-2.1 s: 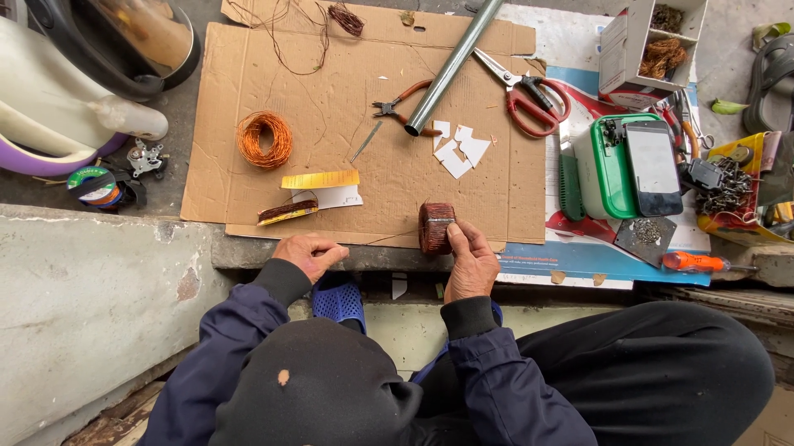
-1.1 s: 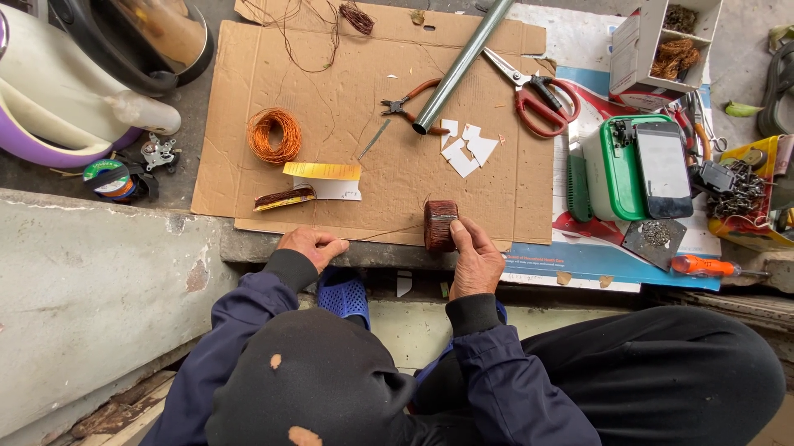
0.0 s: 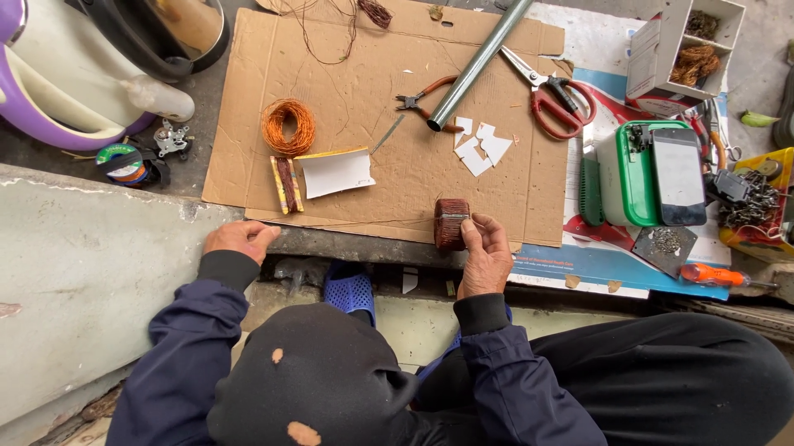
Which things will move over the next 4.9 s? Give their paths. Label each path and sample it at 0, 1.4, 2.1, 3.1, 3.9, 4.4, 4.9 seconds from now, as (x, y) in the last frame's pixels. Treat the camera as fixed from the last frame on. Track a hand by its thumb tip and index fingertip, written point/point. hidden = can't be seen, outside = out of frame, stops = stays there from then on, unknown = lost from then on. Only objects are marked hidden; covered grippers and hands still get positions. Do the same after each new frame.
copper-wound toroidal core: (452, 224) (451, 226) (453, 230) (430, 222) stops
left hand: (274, 232)/(271, 235) (422, 244)/(410, 249) (433, 223)/(432, 233) (437, 231)/(430, 236) (429, 230)/(429, 236) stops
right hand: (465, 222)/(477, 214) (461, 222)/(468, 218) (464, 230)/(474, 225) (446, 264)/(455, 241) (456, 240)/(456, 242) (457, 245)/(457, 235) (457, 261)/(457, 248)

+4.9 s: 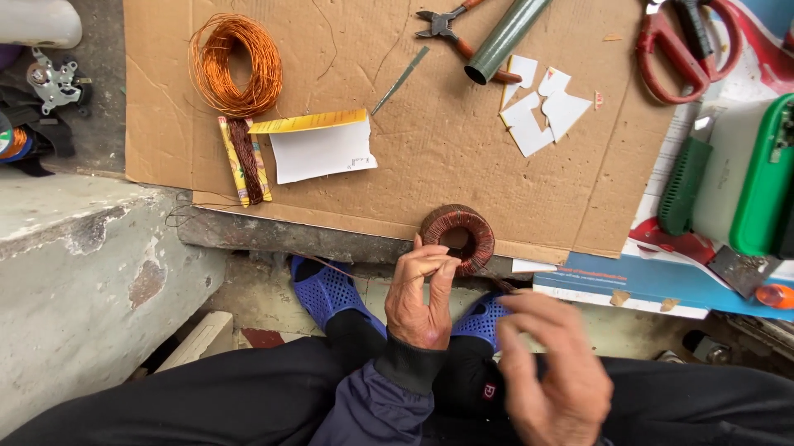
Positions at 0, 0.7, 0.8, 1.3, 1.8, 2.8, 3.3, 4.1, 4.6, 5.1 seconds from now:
copper-wound toroidal core: (458, 239) (462, 244) (461, 245) (460, 247) (459, 261) (459, 231) (458, 231) (452, 279) (474, 360) (447, 384)
left hand: (453, 267)/(450, 265) (456, 270)/(449, 269) (456, 271)/(449, 269) (454, 271)/(449, 270) (459, 290)/(464, 262) (463, 263)/(456, 249) (468, 263)/(454, 249) (453, 285)/(443, 275) (451, 366)/(457, 344) (390, 371)/(433, 382)
right hand: (500, 339)/(503, 323) (458, 328)/(469, 326) (457, 328)/(466, 325) (460, 318)/(469, 309) (479, 287)/(473, 281) (496, 323)/(494, 324) (487, 312)/(488, 313) (599, 376)/(591, 346) (527, 363)/(504, 303) (486, 396)/(478, 348)

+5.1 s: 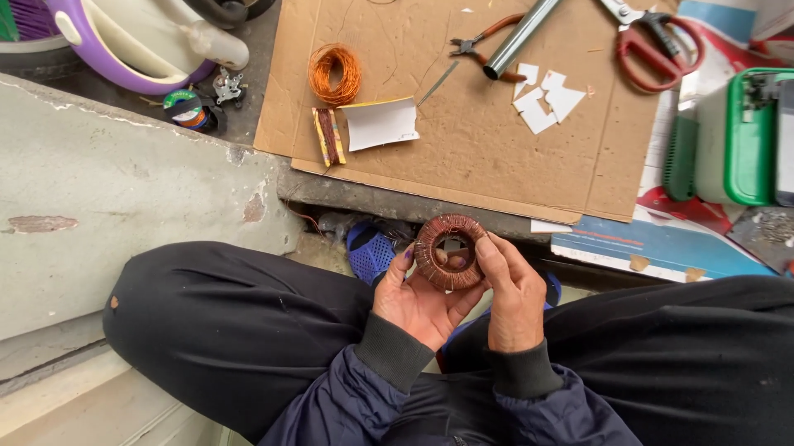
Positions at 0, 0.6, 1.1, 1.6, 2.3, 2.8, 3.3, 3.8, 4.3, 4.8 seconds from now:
copper-wound toroidal core: (452, 251) (435, 245) (433, 243) (433, 245) (471, 220) (487, 244) (490, 249) (486, 243) (487, 245) (477, 234)
left hand: (411, 242)/(441, 249) (399, 251)/(427, 251) (401, 249)/(429, 246) (399, 250)/(440, 239) (444, 206)/(461, 206) (454, 229)/(478, 227) (456, 231)/(478, 230) (458, 230)/(475, 227) (474, 245)/(478, 237) (486, 243)/(475, 245)
right hand: (477, 247)/(477, 233) (463, 250)/(465, 225) (455, 251)/(464, 225) (460, 250)/(464, 226) (523, 232)/(524, 216) (497, 239)/(516, 217) (524, 233)/(525, 229) (523, 244)/(543, 214) (526, 228)/(523, 224) (537, 242)/(538, 232)

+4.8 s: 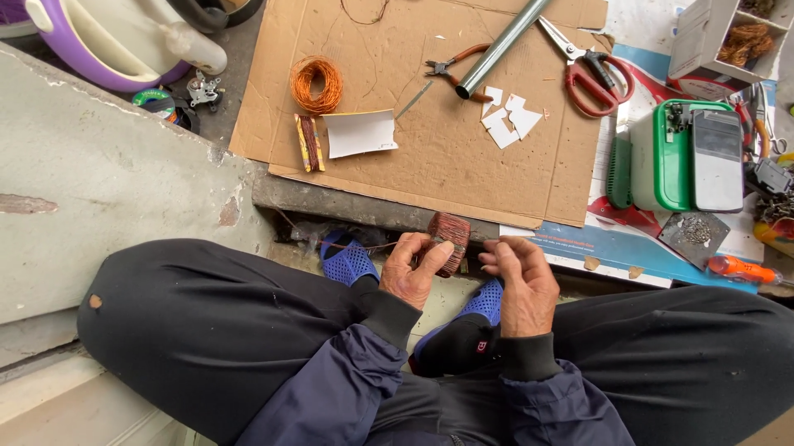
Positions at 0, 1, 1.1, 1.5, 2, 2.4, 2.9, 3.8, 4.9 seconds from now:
copper-wound toroidal core: (447, 242) (439, 239) (439, 236) (449, 219) (451, 221) (451, 230) (446, 233) stops
left hand: (456, 249)/(444, 252) (463, 253)/(436, 256) (462, 251)/(437, 251) (471, 241)/(456, 236) (476, 242)/(458, 237) (465, 237)/(446, 244) (453, 231)/(450, 236) (440, 232)/(436, 232) (437, 232)/(437, 232)
right hand: (503, 247)/(503, 238) (461, 260)/(450, 257) (461, 262)/(452, 255) (465, 245)/(488, 215) (486, 229)/(486, 223) (515, 241)/(510, 234) (476, 249)/(468, 248) (468, 250)/(461, 251) (460, 254)/(454, 256)

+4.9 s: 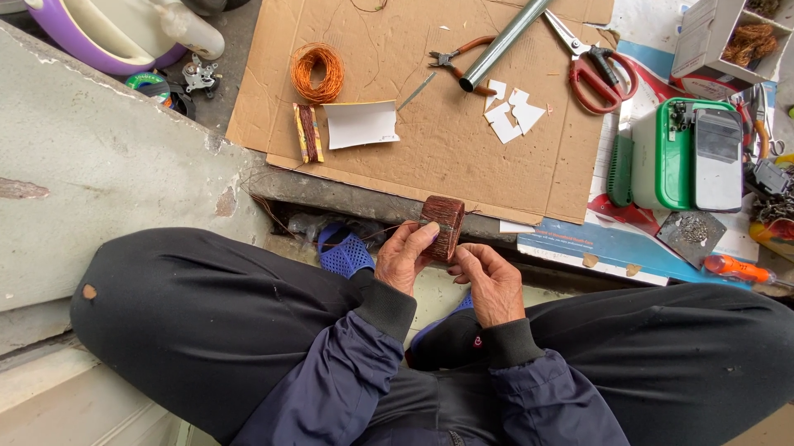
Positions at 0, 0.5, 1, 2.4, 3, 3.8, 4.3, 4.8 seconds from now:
copper-wound toroidal core: (442, 227) (439, 227) (439, 224) (440, 227) (442, 229) (452, 229) (457, 229) (421, 217)
yellow wire shuttle: (308, 133) (308, 133) (308, 133) (308, 133) (308, 133) (301, 108) outside hidden
left hand: (438, 227)/(437, 228) (434, 223)/(434, 222) (417, 220)/(421, 217) (444, 226)/(439, 232) (451, 231)/(442, 236) (437, 232)/(434, 231) (456, 228)/(454, 232) (423, 222)/(421, 226)
right hand: (460, 251)/(454, 252) (456, 249)/(450, 252) (455, 250)/(448, 253) (456, 252)/(449, 254) (462, 250)/(458, 252) (295, 139)/(325, 128) outside outside

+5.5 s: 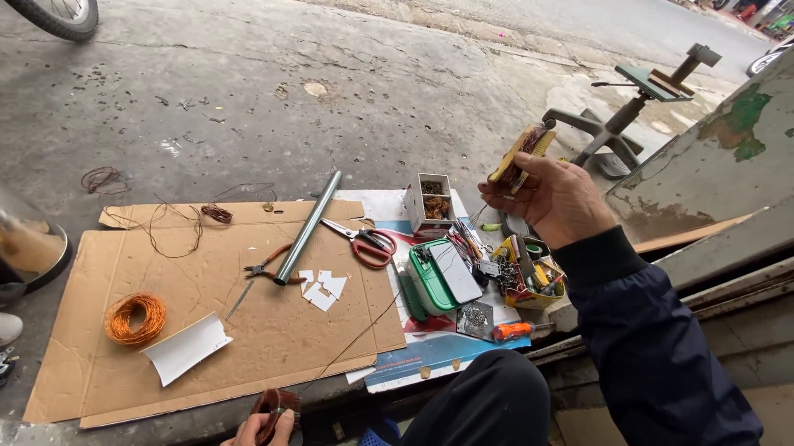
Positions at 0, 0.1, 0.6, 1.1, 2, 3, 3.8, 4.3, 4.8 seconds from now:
copper-wound toroidal core: (277, 413) (274, 411) (229, 369) (171, 277) (196, 296) (284, 401) (283, 431) (266, 400) (269, 384)
yellow wire shuttle: (521, 159) (528, 156) (490, 245) (481, 324) (464, 399) (402, 224) (367, 305) (407, 372) (396, 421)
left hand: (286, 418)/(276, 428) (287, 414)/(275, 427) (247, 371)/(229, 382) (188, 282)/(166, 287) (209, 298)/(191, 307) (298, 413)/(282, 421) outside (277, 415)/(262, 420) (279, 393)/(263, 400)
right hand: (528, 159)/(513, 157) (520, 169)/(511, 156) (510, 260)/(500, 243) (502, 339)/(480, 328) (496, 410)/(444, 390) (407, 240)/(405, 219) (372, 307)/(365, 295) (421, 369)/(404, 362) (412, 422)/(393, 419)

